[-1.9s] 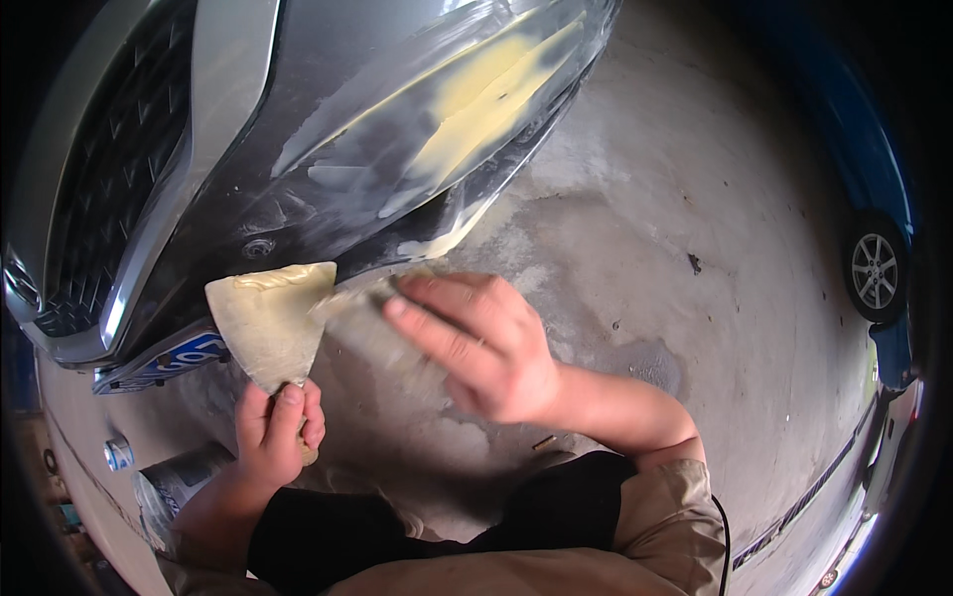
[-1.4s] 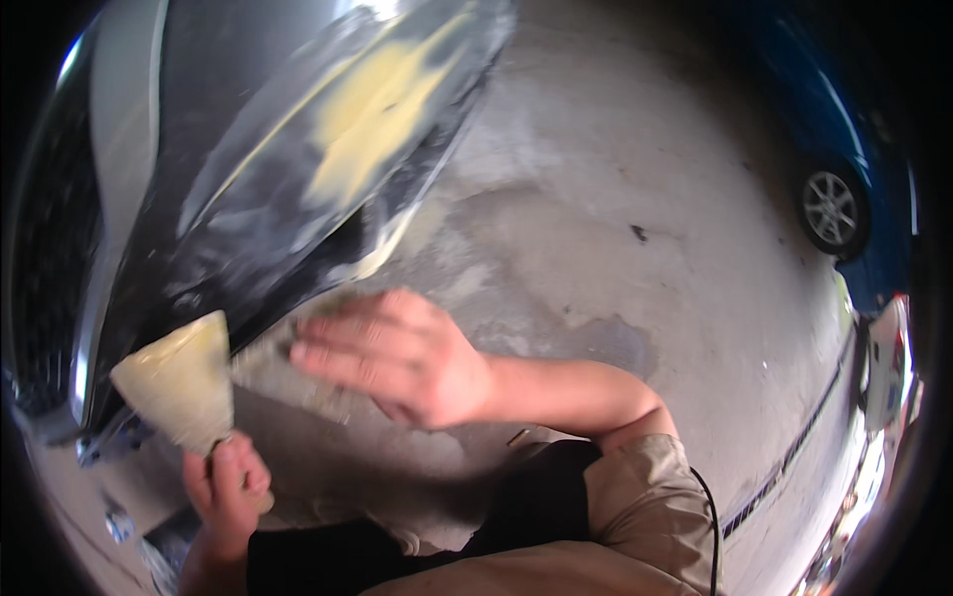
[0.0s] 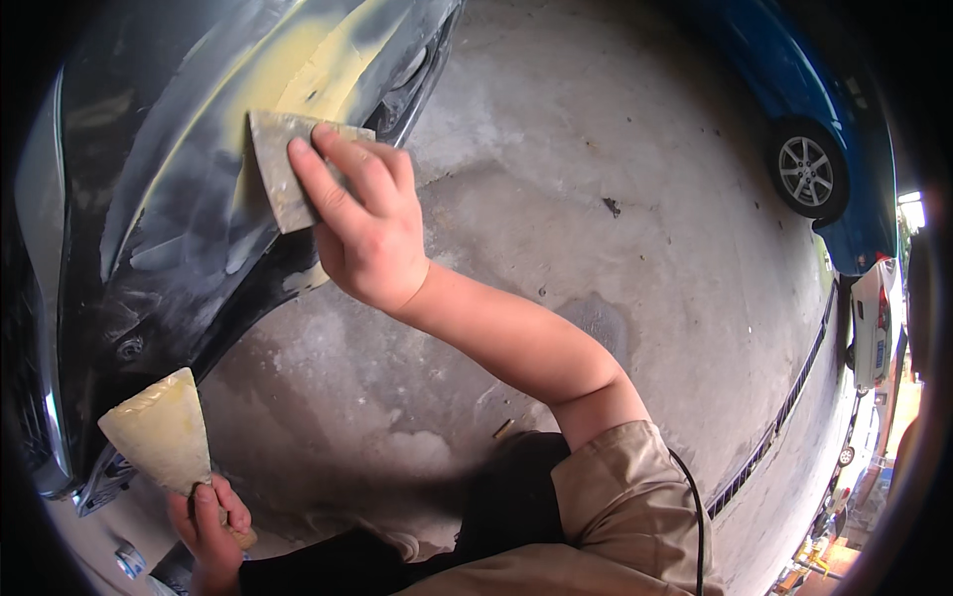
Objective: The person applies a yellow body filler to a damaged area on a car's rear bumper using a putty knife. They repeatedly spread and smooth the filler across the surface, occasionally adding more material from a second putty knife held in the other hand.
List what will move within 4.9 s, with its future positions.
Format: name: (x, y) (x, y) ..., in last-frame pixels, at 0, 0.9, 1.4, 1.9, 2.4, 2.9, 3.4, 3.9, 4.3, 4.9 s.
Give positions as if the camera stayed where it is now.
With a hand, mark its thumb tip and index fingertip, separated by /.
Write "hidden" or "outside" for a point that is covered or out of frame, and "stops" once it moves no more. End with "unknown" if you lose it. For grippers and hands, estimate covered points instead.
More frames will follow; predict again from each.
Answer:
triangular putty knife with handle: (164, 435) (174, 464) (174, 447) (170, 447) (177, 443) (169, 461) (196, 454) (188, 445) (192, 447) (194, 475)
rectangular metal filler spreader: (298, 167) (310, 435) (427, 2) (336, 126) (315, 223) (311, 435) (427, 8) (276, 168) (276, 266) (299, 451)
left hand: (197, 482)/(206, 487) (212, 511)/(233, 531) (196, 492)/(205, 485) (195, 492)/(208, 496) (205, 489)/(218, 503) (207, 516)/(230, 526) (217, 495)/(232, 507) (213, 490)/(230, 503) (218, 493)/(235, 505) (222, 515)/(239, 521)
right hand: (328, 204)/(292, 147) (369, 403)/(309, 411) (435, 46)/outside (367, 160)/(341, 108) (336, 242)/(298, 217) (357, 411)/(294, 420) (425, 33)/outside (304, 199)/(263, 145) (299, 293)/(250, 270) (358, 415)/(286, 435)

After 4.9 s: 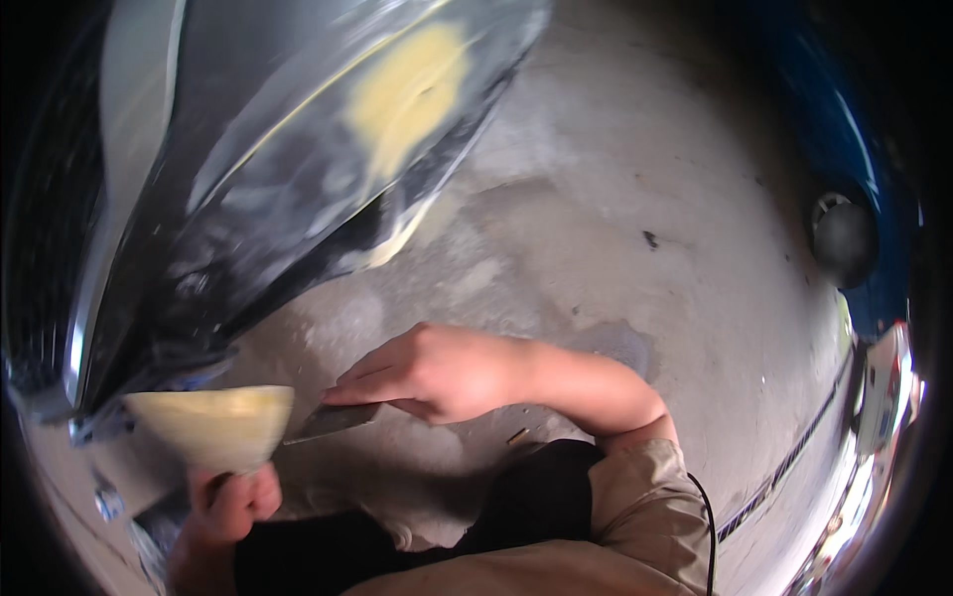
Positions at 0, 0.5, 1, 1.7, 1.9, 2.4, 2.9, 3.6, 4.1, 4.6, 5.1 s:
triangular putty knife with handle: (217, 426) (208, 406) (209, 393) (246, 408) (223, 431) (245, 437) (264, 434) (212, 387) (246, 387) (237, 387) (235, 390)
rectangular metal filler spreader: (337, 417) (518, 34) (384, 173) (352, 429) (348, 441) (350, 302) (384, 262) (348, 324) (353, 351) (479, 137) (372, 195)
left hand: (238, 470)/(253, 478) (230, 457)/(241, 460) (230, 442)/(239, 456) (274, 456)/(284, 471) (246, 469)/(255, 491) (255, 475)/(277, 466) (262, 474)/(275, 475) (232, 445)/(245, 444) (258, 444)/(269, 446) (251, 447)/(261, 448) (249, 446)/(260, 455)
right hand: (400, 392)/(328, 399) (517, 63)/(521, 13) (400, 204)/(380, 150) (392, 408)/(326, 406) (392, 406)/(320, 398) (370, 293)/(351, 308) (402, 333)/(360, 311) (369, 352)/(364, 339) (389, 362)/(371, 328) (484, 140)/(483, 122) (375, 211)/(379, 185)

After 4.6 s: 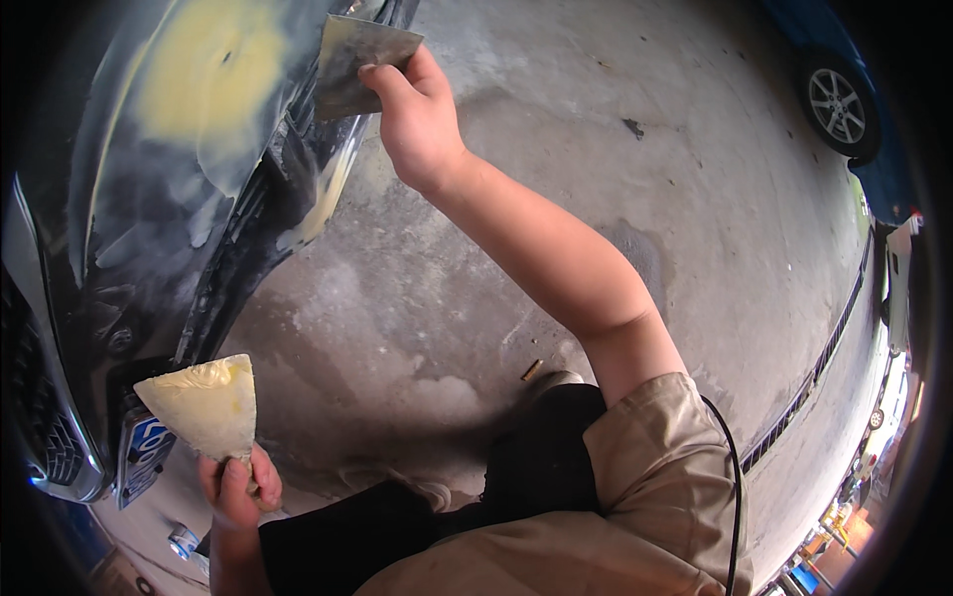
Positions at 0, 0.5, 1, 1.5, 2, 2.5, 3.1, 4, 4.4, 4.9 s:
triangular putty knife with handle: (207, 407) (208, 410) (195, 425) (212, 383) (126, 441) (112, 461) (125, 458) (188, 408) (155, 423) (141, 439)
rectangular metal filler spreader: (362, 66) (256, 177) (300, 384) (253, 375) (304, 334) (188, 251) (223, 253) (216, 405) (157, 258) (213, 267)
left hand: (232, 461)/(248, 457) (232, 459)/(248, 463) (237, 473)/(231, 460) (255, 438)/(262, 437) (177, 467)/(205, 474) (147, 487)/(196, 493) (160, 493)/(201, 493) (234, 460)/(235, 454) (200, 462)/(206, 464) (183, 471)/(206, 484)
right hand: (366, 67)/(362, 49) (264, 191)/(260, 162) (330, 377)/(273, 376) (314, 405)/(237, 380) (327, 351)/(287, 335) (213, 288)/(148, 289) (226, 273)/(189, 277) (266, 434)/(194, 417) (193, 285)/(127, 282) (214, 284)/(175, 288)

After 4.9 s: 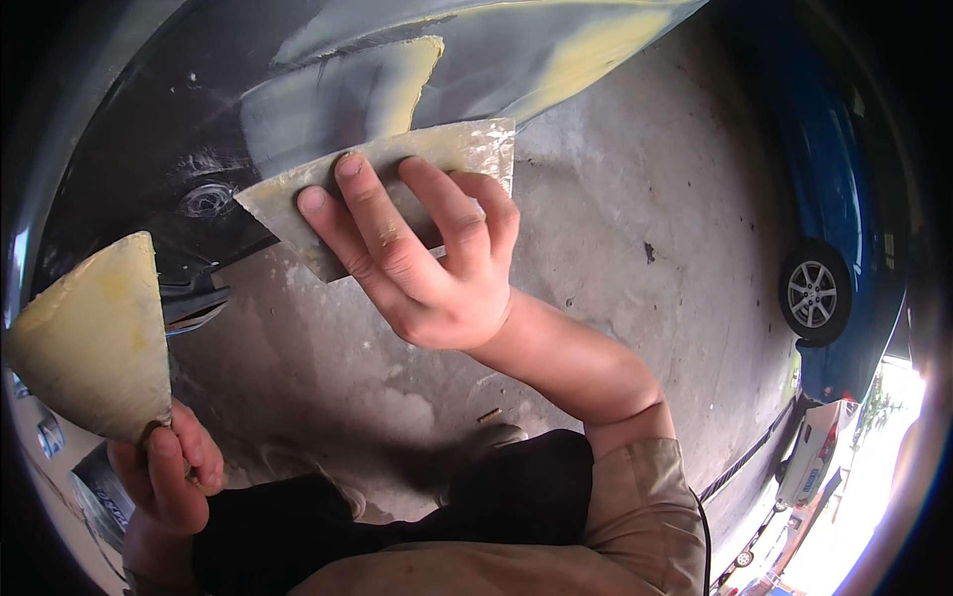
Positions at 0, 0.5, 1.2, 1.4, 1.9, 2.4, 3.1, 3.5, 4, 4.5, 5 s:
triangular putty knife with handle: (100, 346) (96, 338) (100, 323) (105, 320) (92, 335) (87, 325) (81, 367) (78, 382) (79, 364) (79, 371) (87, 362)
rectangular metal filler spreader: (380, 194) (397, 237) (442, 154) (433, 177) (438, 233) (382, 141) (375, 198) (376, 235) (337, 209) (359, 209) (382, 223)
left hand: (155, 419)/(178, 443) (150, 413)/(166, 430) (147, 398)/(172, 424) (151, 394)/(175, 426) (148, 409)/(175, 443) (142, 402)/(162, 422) (143, 445)/(171, 461) (141, 460)/(173, 471) (137, 439)/(167, 464) (144, 449)/(169, 466) (148, 435)/(170, 468)
right hand: (348, 208)/(316, 181) (386, 271)/(346, 241) (410, 183)/(388, 137) (407, 197)/(382, 171) (400, 265)/(375, 256) (358, 179)/(314, 128) (342, 222)/(314, 208) (347, 259)/(310, 255) (304, 231)/(276, 219) (325, 253)/(273, 244) (368, 263)/(326, 237)

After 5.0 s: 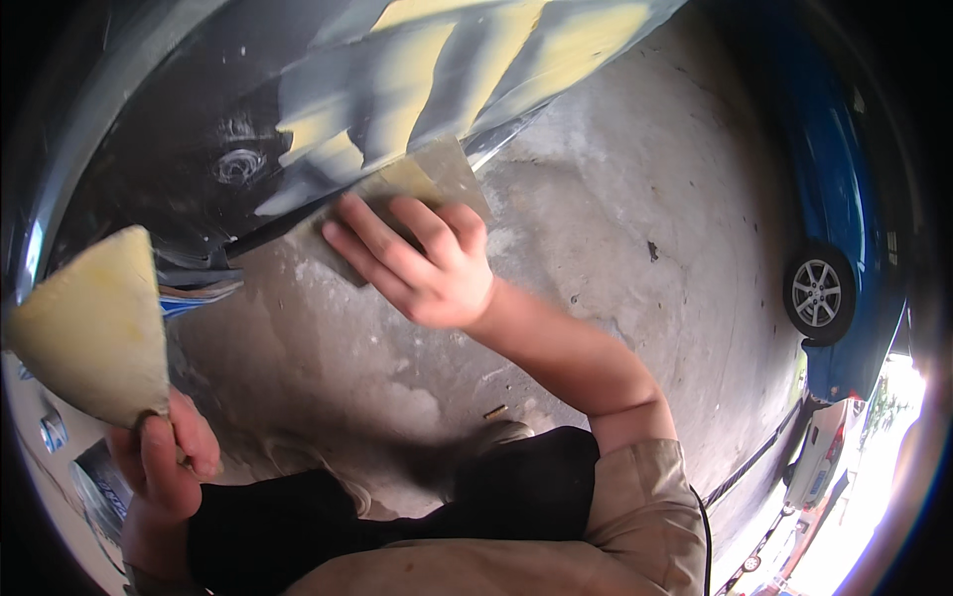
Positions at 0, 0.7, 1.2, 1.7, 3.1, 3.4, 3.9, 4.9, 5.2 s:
triangular putty knife with handle: (98, 334) (104, 346) (125, 328) (130, 328) (197, 336) (196, 330) (216, 326) (97, 324) (102, 320)
rectangular metal filler spreader: (390, 209) (385, 310) (409, 106) (396, 185) (493, 63) (473, 125) (480, 185) (384, 145) (376, 193)
left hand: (155, 408)/(174, 444) (165, 417)/(186, 454) (162, 400)/(189, 434) (156, 399)/(188, 432) (214, 393)/(226, 411) (212, 385)/(221, 416) (235, 388)/(244, 417) (135, 403)/(169, 426) (133, 399)/(168, 421)
right hand: (377, 247)/(338, 219) (432, 306)/(377, 269) (390, 166)/(355, 90) (388, 217)/(349, 177) (499, 106)/(480, 29) (467, 154)/(440, 108) (474, 212)/(460, 167) (371, 200)/(322, 127) (353, 225)/(313, 189)

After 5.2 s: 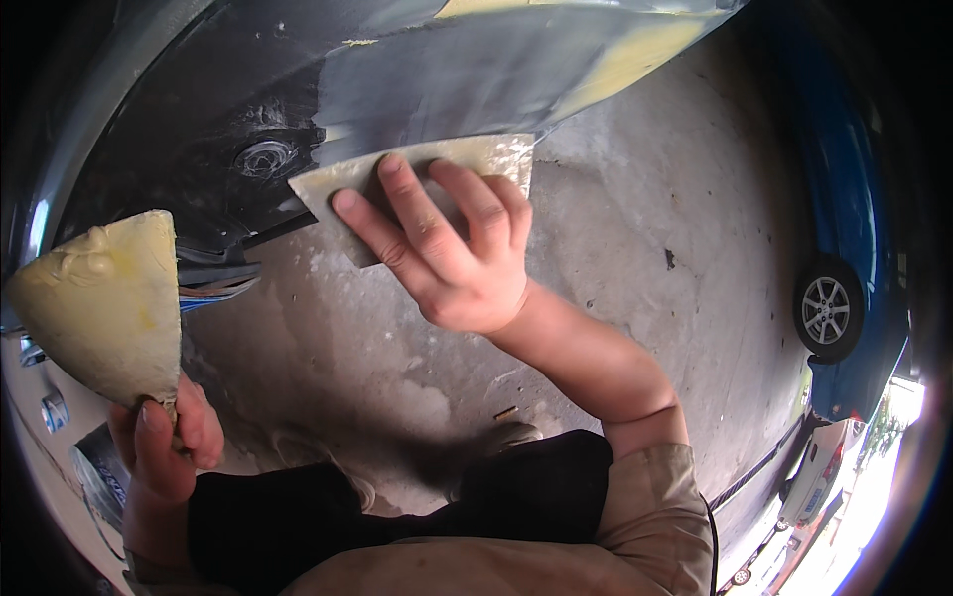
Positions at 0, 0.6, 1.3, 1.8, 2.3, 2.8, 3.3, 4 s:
triangular putty knife with handle: (109, 313) (235, 370) (198, 331) (216, 356) (203, 339) (241, 336) (194, 339) (245, 366)
rectangular metal filler spreader: (410, 191) (424, 433) (549, 65) (390, 420) (729, 27) (540, 128) (630, 93) (383, 294)
left hand: (141, 399)/(177, 420) (256, 429)/(287, 404) (218, 399)/(240, 382) (255, 421)/(265, 426) (223, 413)/(243, 366) (259, 406)/(273, 408) (220, 415)/(240, 401) (247, 427)/(266, 421)
right hand: (383, 222)/(344, 183) (446, 391)/(403, 373) (562, 126)/(548, 27) (437, 405)/(372, 362) (726, 78)/(747, 19) (585, 178)/(576, 75) (641, 163)/(676, 61) (434, 318)/(369, 227)

